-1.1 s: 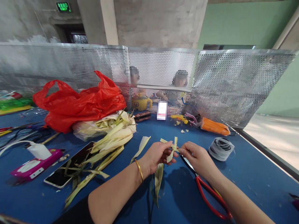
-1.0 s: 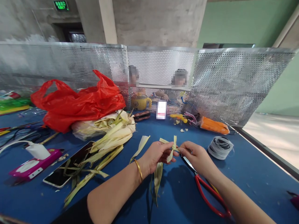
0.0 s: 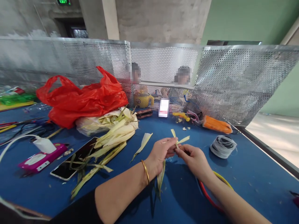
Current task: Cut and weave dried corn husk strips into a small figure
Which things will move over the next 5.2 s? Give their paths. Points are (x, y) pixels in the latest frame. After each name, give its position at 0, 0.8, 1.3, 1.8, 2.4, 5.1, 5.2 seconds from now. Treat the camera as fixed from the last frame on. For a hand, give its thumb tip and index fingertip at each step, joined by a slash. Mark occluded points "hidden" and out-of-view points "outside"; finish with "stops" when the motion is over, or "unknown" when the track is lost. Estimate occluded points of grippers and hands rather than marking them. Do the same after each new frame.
red and yellow handled scissors: (206, 185) (206, 185) (206, 185) (206, 185) (206, 185) (178, 125) (166, 123)
knotted corn husk strips: (178, 142) (169, 151) stops
bunch of corn husks: (117, 133) (117, 133) (117, 133) (117, 133) (123, 130) (135, 131) (137, 128)
left hand: (179, 140)/(178, 142) (134, 121)/(136, 120) (114, 116)/(115, 118) (112, 106)/(112, 108) (123, 114)/(126, 113) (145, 116)/(149, 119) (149, 116)/(149, 116)
right hand: (176, 149)/(179, 157) (172, 157)/(178, 164) (171, 158)/(178, 165) (172, 159)/(176, 163) (173, 161)/(175, 163) (169, 125)/(175, 119) (159, 123)/(168, 118)

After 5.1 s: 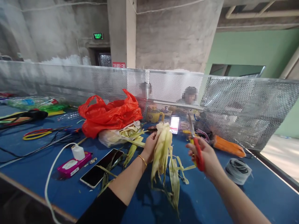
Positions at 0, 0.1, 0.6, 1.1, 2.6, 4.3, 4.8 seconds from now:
red and yellow handled scissors: (196, 146) (186, 144) (188, 147) (186, 149) (181, 151) (170, 151) (171, 150)
bunch of corn husks: (163, 148) (164, 146) (173, 149) (174, 158) (169, 159) hidden hidden
left hand: (162, 134)/(164, 137) (165, 134)/(164, 134) (167, 137)/(166, 137) (171, 148)/(175, 140) (165, 142)/(167, 136) unknown
right hand: (186, 145)/(190, 139) (176, 141)/(182, 137) (178, 145)/(184, 140) (177, 148)/(181, 142) (171, 152)/(174, 149) (163, 151)/(165, 147) (165, 150)/(165, 152)

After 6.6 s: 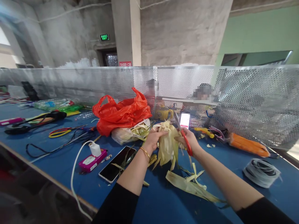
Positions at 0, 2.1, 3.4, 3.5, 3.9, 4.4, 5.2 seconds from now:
red and yellow handled scissors: (184, 137) (189, 153) (182, 150) (183, 149) (183, 148) (185, 147) (186, 146)
bunch of corn husks: (167, 142) hidden (176, 124) (176, 125) (175, 124) (175, 125) (176, 127)
right hand: (173, 137)/(175, 132) (181, 154)/(186, 147) (173, 147)/(182, 144) (173, 147)/(182, 143) (177, 144)/(184, 145) (178, 143)/(184, 143) (177, 146)/(185, 143)

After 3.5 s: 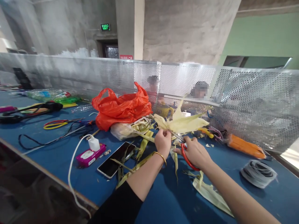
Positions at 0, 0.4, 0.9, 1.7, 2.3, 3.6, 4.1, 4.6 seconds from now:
red and yellow handled scissors: (184, 148) (185, 147) (186, 145) (188, 145) (195, 144) (183, 150) (181, 151) (180, 150)
bunch of corn husks: (179, 123) (177, 122) (178, 123) (179, 126) (169, 131) (173, 124) (170, 124) (172, 130)
left hand: (167, 132)/(169, 135) (168, 132)/(169, 136) (170, 132)/(170, 136) (173, 133)/(171, 134) (163, 130)/(162, 133) (163, 130)/(164, 131) (157, 127)/(161, 133) (160, 127)/(162, 132)
right hand: (175, 145)/(184, 141) (178, 143)/(185, 144) (179, 141)/(185, 142) (179, 144)/(186, 142) (184, 138)/(183, 148) (172, 138)/(173, 149) (170, 139)/(171, 150) (170, 138)/(170, 151)

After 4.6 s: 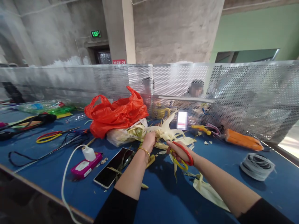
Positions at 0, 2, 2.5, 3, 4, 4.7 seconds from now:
red and yellow handled scissors: (178, 151) (171, 155) (170, 150) (244, 173) (236, 180) (238, 180)
bunch of corn husks: (168, 131) (170, 133) (167, 133) (183, 140) (169, 136) (158, 141)
left hand: (156, 130)/(159, 135) (145, 122)/(148, 130) (142, 122)/(145, 130) (164, 123)/(163, 131) (167, 137)/(166, 139) (172, 141)/(172, 142)
right hand: (166, 140)/(168, 153) (169, 134)/(156, 151) (164, 133)/(156, 147) (222, 166)/(220, 171) (236, 178)/(237, 176) (234, 174)/(238, 175)

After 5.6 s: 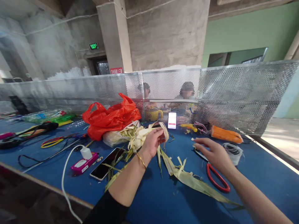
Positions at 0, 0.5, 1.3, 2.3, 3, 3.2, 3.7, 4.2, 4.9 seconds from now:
thin corn husk strip: (163, 129) (167, 140) (171, 147) (172, 140) (166, 142) (167, 142) (170, 142) (172, 148) (173, 140)
left hand: (165, 131)/(165, 131) (168, 141)/(168, 144) (171, 143)/(170, 146) (158, 140)/(158, 142) (167, 142)/(167, 143) (167, 141)/(166, 141) (163, 140)/(164, 141) (173, 147)/(174, 151) (172, 136)/(170, 138)
right hand: (195, 144)/(193, 142) (170, 143)/(172, 149) (172, 143)/(173, 150) (198, 133)/(201, 137) (174, 144)/(171, 140) (173, 143)/(175, 149) (180, 141)/(181, 146) (174, 147)/(175, 151) (226, 174)/(217, 166)

